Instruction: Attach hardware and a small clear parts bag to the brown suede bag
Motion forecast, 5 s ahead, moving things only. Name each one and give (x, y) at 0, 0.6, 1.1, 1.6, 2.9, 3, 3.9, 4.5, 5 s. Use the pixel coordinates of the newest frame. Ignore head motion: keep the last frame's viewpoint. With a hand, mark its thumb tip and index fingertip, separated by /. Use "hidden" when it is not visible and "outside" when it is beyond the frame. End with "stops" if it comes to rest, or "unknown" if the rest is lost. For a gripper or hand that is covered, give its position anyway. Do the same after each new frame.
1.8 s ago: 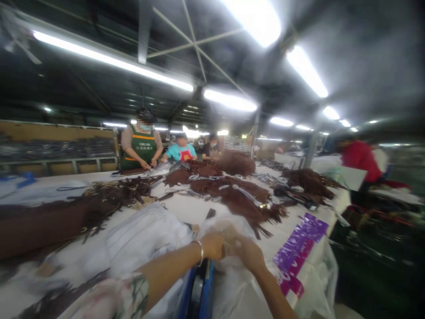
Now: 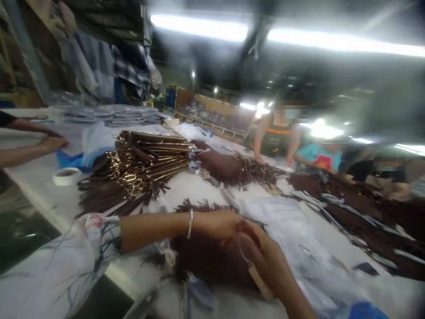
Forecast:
brown paper hang tag with string: (260, 282) (223, 291) hidden hidden hidden hidden hidden hidden hidden
bag strap wrapped in clear plastic: (150, 300) (150, 300) (133, 317) outside hidden hidden (151, 294) (150, 292) (154, 292)
left hand: (236, 240)/(238, 240) (180, 246)/(184, 241) (170, 261)/(169, 260) (159, 265)/(163, 269) (164, 270)/(170, 267) (161, 272)/(168, 271) (165, 250)/(166, 257) (171, 237)/(169, 242) (177, 246)/(174, 251)
right hand: (246, 235)/(242, 222) (205, 250)/(208, 258) (188, 251)/(185, 257) (187, 254)/(180, 259) (184, 256)/(172, 261) (184, 256)/(172, 261) (185, 254)/(178, 252) (176, 252)/(171, 254) (180, 242)/(180, 250)

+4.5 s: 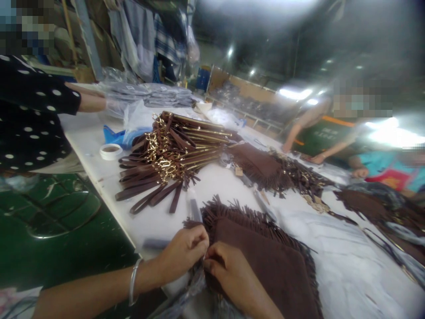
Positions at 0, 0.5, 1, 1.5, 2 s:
bag strap wrapped in clear plastic: (181, 300) (184, 299) (182, 301) (178, 305) (173, 307)
left hand: (206, 244)/(204, 250) (212, 257)/(207, 259) (208, 256)/(206, 261) (209, 258)/(212, 263) (206, 261)/(215, 253)
right hand: (211, 263)/(205, 264) (215, 253)/(215, 262) (219, 257)/(213, 259) outside/(234, 295) (214, 303)/(207, 297)

